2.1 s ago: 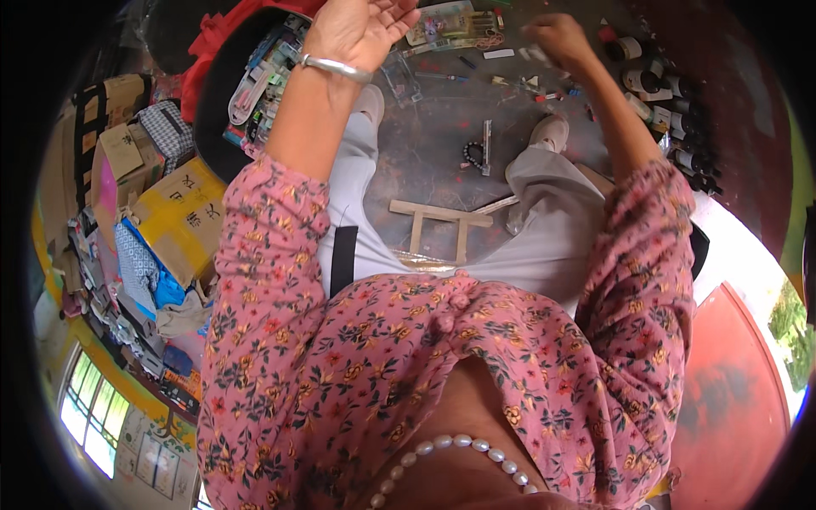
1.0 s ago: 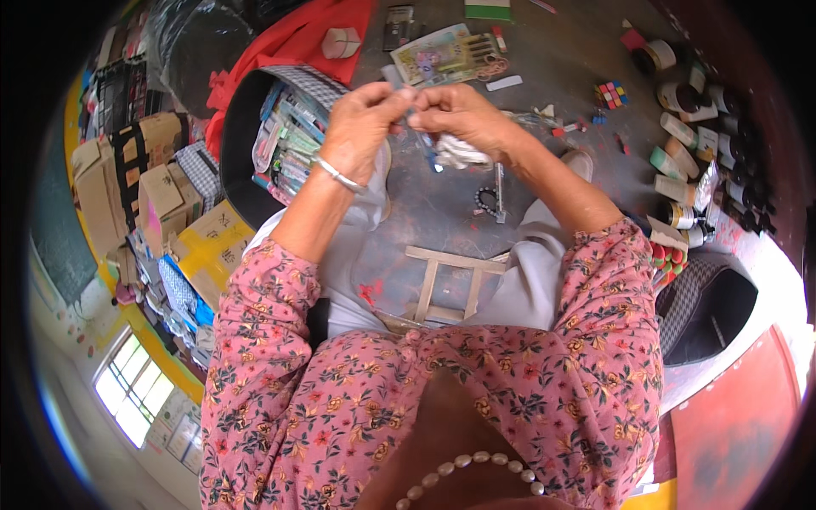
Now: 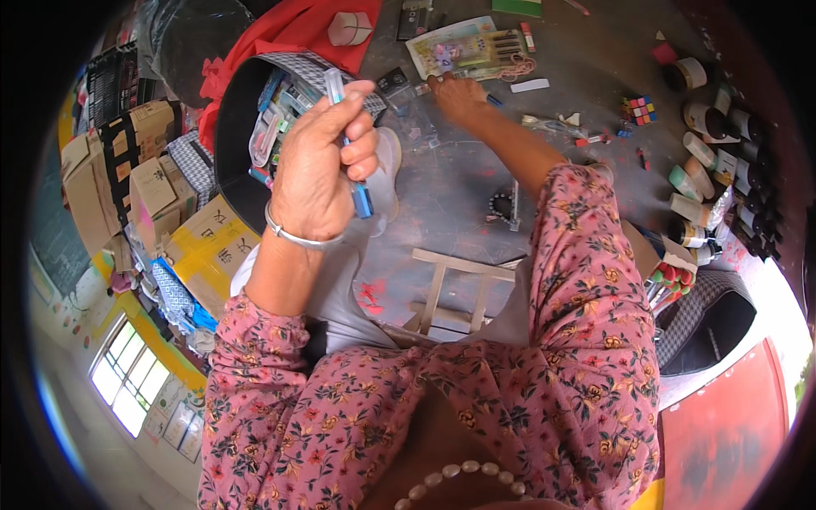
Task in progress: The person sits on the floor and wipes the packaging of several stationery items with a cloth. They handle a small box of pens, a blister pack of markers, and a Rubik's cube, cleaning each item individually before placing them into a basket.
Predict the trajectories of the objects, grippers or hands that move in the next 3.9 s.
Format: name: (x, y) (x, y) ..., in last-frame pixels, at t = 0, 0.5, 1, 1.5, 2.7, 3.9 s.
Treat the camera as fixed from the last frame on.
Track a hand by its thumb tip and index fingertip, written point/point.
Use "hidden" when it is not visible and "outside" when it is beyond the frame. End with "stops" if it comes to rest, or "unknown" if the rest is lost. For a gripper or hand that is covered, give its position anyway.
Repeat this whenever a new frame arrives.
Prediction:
white wiping cloth: (455, 146) (479, 148) (504, 150) hidden (614, 128) (549, 185)
blue pen in a slim clear case: (348, 143) (362, 147) (400, 139) (429, 136) (404, 140) (364, 126)
long printed pen refill packet: (440, 82) (509, 118) (512, 179) (510, 181) (486, 170) (391, 177)
clear pen box with a yellow end: (551, 125) (551, 125) (551, 125) (551, 125) (551, 125) (472, 133)
left hand: (355, 97)/(374, 89) (374, 103)/(391, 101) (441, 122)/(443, 115) (470, 164)/(459, 131) (427, 107)/(436, 119) (422, 95)/(413, 91)
right hand: (444, 98)/(443, 90) (491, 132)/(490, 128) (486, 156)/(474, 140) (483, 152)/(467, 127) (607, 117)/(609, 110) (498, 160)/(487, 160)

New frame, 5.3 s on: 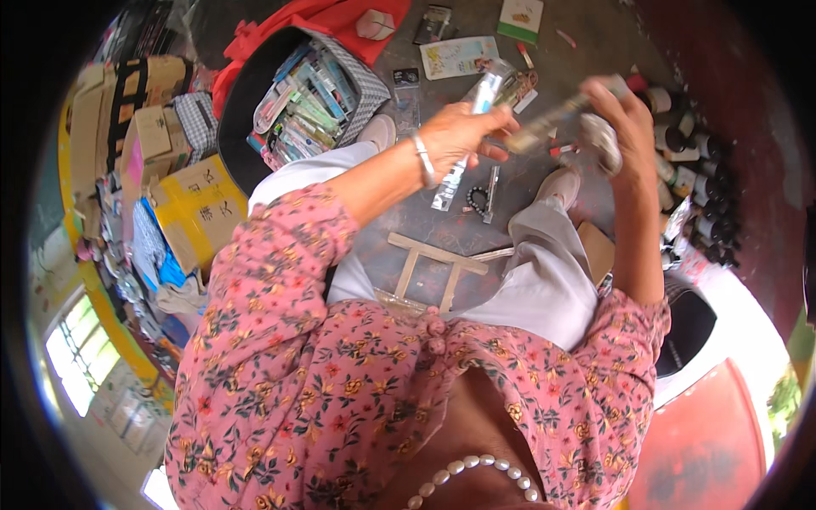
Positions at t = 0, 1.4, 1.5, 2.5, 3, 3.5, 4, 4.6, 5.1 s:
white wiping cloth: (602, 140) (653, 108) (623, 88) (596, 82) (554, 97) (564, 105) (556, 105) (588, 117) (585, 98)
blue pen in a slim clear case: (477, 115) (532, 94) (529, 91) (481, 76) (494, 82) (495, 82) (453, 70) (462, 75) (469, 80)
long printed pen refill packet: (468, 135) (524, 138) (519, 134) (483, 117) (493, 139) (499, 138) (461, 115) (508, 193) (471, 117)
clear pen box with a yellow end: (561, 116) (570, 116) (560, 115) (511, 92) (517, 110) (515, 110) (472, 95) (477, 97) (481, 98)
left hand: (509, 105)/(512, 123) (562, 105)/(582, 117) (554, 102)/(574, 114) (502, 77)/(538, 89) (544, 106)/(548, 100) (530, 97)/(541, 103) (491, 92)/(494, 84) (537, 100)/(569, 100) (487, 67)/(510, 90)
right hand: (595, 83)/(587, 89) (686, 85)/(677, 82) (651, 64)/(647, 64) (626, 72)/(597, 55) (587, 93)/(577, 54) (551, 126)/(562, 89) (619, 115)/(601, 100) (515, 135)/(498, 104) (664, 99)/(642, 73)

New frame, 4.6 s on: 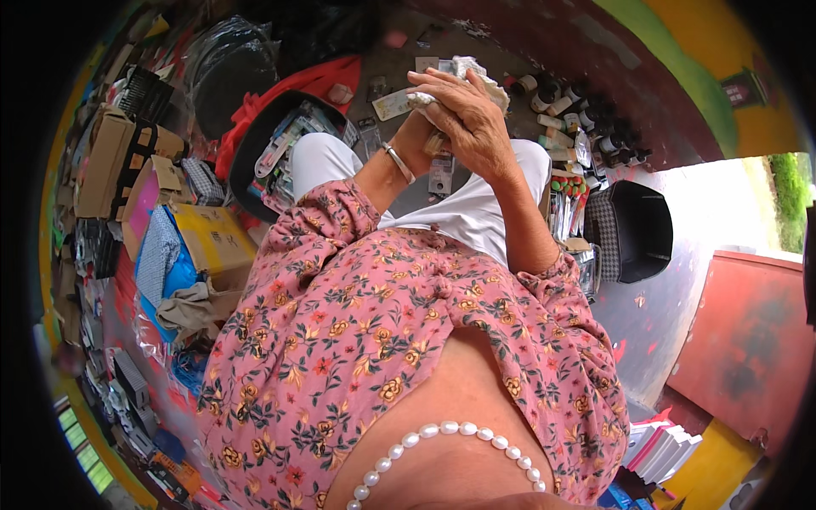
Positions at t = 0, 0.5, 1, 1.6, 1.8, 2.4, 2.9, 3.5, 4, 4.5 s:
white wiping cloth: (474, 79) (481, 79) (471, 101) (459, 87) (477, 96) (418, 106) (450, 83) (438, 123) (397, 108) (453, 69)
blue pen in a slim clear case: (394, 89) (399, 91) (419, 77) (402, 57) (419, 65) (377, 67) (396, 86) hidden hidden hidden
long printed pen refill packet: (442, 159) (405, 118) (417, 109) (411, 91) (422, 100) (390, 93) (410, 115) (388, 120) (401, 80) (419, 134)
clear pen box with a yellow end: (406, 102) (409, 101) (433, 101) (424, 79) (436, 85) (404, 84) (413, 110) (389, 110) (411, 118) (427, 129)
left hand: (443, 85)/(468, 82) (410, 80)/(428, 91) (435, 76)/(445, 94) (414, 59)/(439, 76) (424, 60)/(450, 77) (392, 62)/(422, 64) (409, 79)/(430, 84) (379, 84)/(408, 83) (401, 91)/(428, 86) (409, 103)/(429, 96)
right hand: (429, 105)/(415, 91) (538, 57)/(515, 45) (499, 63)/(492, 54) (454, 102)/(451, 81) (480, 94)/(477, 82) (420, 116)/(413, 97) (456, 77)/(451, 64) (453, 117)/(446, 103) (410, 125)/(396, 104) (456, 66)/(455, 56)

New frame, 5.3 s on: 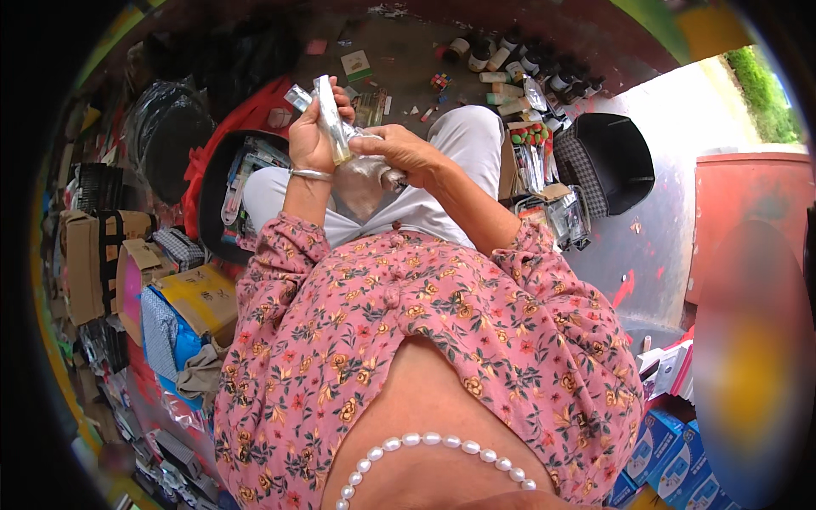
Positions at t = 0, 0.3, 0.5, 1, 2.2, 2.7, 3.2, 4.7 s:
white wiping cloth: (366, 178) (376, 180) (384, 173) (382, 161) (397, 97) (409, 76) (362, 119) (459, 76)
blue pen in a slim clear case: (303, 102) (358, 132) (363, 126) (348, 113) (365, 146) (336, 169) (337, 139) (253, 224)
long printed pen refill packet: (334, 127) (352, 131) (366, 129) (339, 105) (362, 128) (366, 98) (330, 128) (247, 226)
clear pen box with a yellow end: (331, 120) (337, 112) (342, 106) (328, 116) (348, 144) (334, 153) (328, 145) (244, 233)
left hand: (315, 94)/(337, 78) (320, 91)/(344, 84) (318, 86)/(348, 84) (338, 106)/(345, 78) (350, 142)/(377, 114) (329, 148)/(372, 123) (324, 113)/(352, 105) (231, 215)/(232, 212)
right hand: (357, 140)/(355, 149) (359, 157)/(366, 153) (365, 147)/(370, 146) (370, 148)/(377, 140) (367, 65)/(366, 75) (401, 39)/(403, 40) (355, 122)/(351, 117) (452, 38)/(450, 42)

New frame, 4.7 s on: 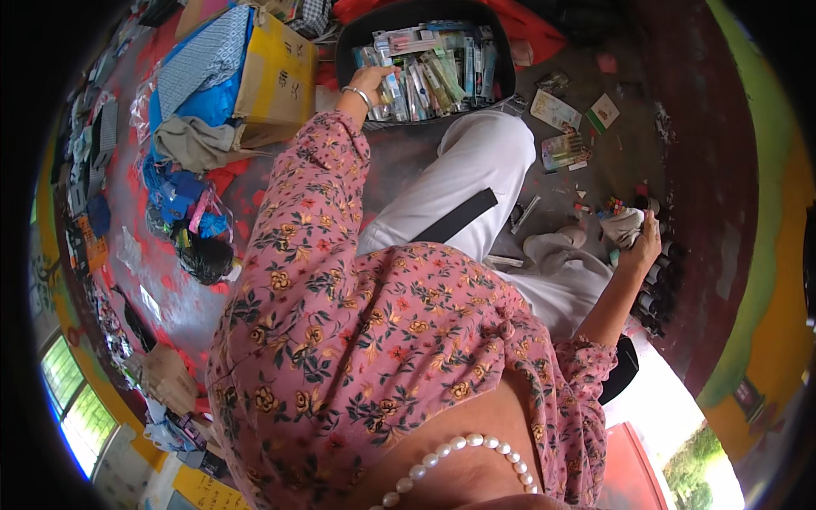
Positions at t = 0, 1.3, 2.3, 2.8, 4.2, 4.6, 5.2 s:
white wiping cloth: (622, 227) (641, 284) (501, 155) (531, 175) (578, 199) (637, 240) (699, 200)
colorful blister pack of pens: (562, 150) (562, 150) (562, 150) (573, 163) (639, 140) (638, 143) (632, 211)
left hand: (391, 66)/(394, 65) (388, 66)/(378, 38) (602, 106)/(595, 91) (607, 111)/(597, 94) (635, 110)/(642, 116) (631, 116)/(642, 123) (617, 191)/(632, 189)
right hand: (650, 210)/(645, 208) (679, 275)/(671, 274) (526, 154)/(522, 147) (546, 185)/(544, 178) (610, 183)/(621, 189) (677, 241)/(669, 239) (707, 194)/(717, 192)

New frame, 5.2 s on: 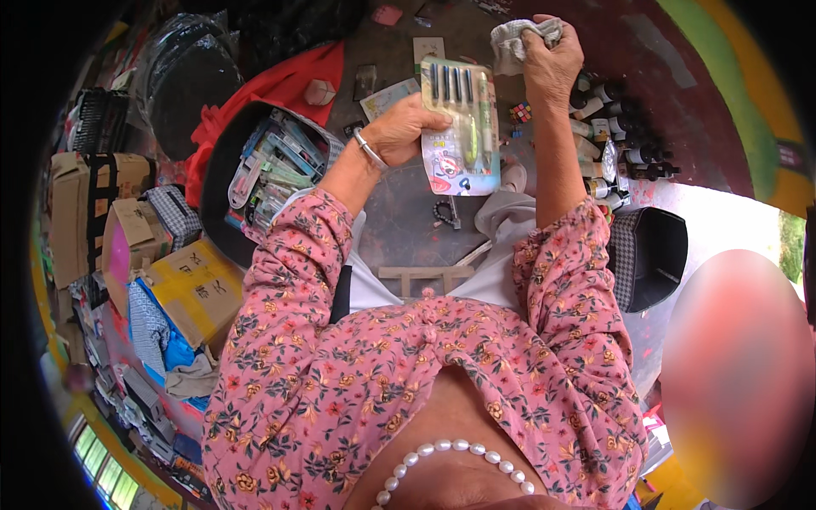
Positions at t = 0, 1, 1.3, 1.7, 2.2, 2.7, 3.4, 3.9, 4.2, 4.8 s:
white wiping cloth: (520, 42) (464, 94) (534, 61) (474, 89) (462, 84) (436, 97) (414, 93) (519, 81) (496, 81) (486, 117)
colorful blister pack of pens: (459, 126) (456, 144) (454, 146) (445, 134) (447, 126) (420, 97) (425, 96) (404, 77) (414, 74) (399, 84)
left hand: (451, 123)/(467, 104) (447, 136)/(463, 118) (440, 132)/(459, 111) (434, 127)/(452, 106) (438, 114)/(451, 97) (409, 77)/(422, 69) (402, 84)/(421, 79) (389, 68)/(399, 53) (409, 79)/(422, 65) (408, 89)/(418, 68)
right hand: (518, 30)/(522, 18) (471, 90)/(460, 76) (535, 70)/(526, 50) (489, 120)/(468, 108) (476, 81)/(465, 65) (448, 92)/(441, 76) (411, 100)/(417, 88) (519, 79)/(517, 72) (478, 84)/(480, 73) (481, 113)/(479, 108)

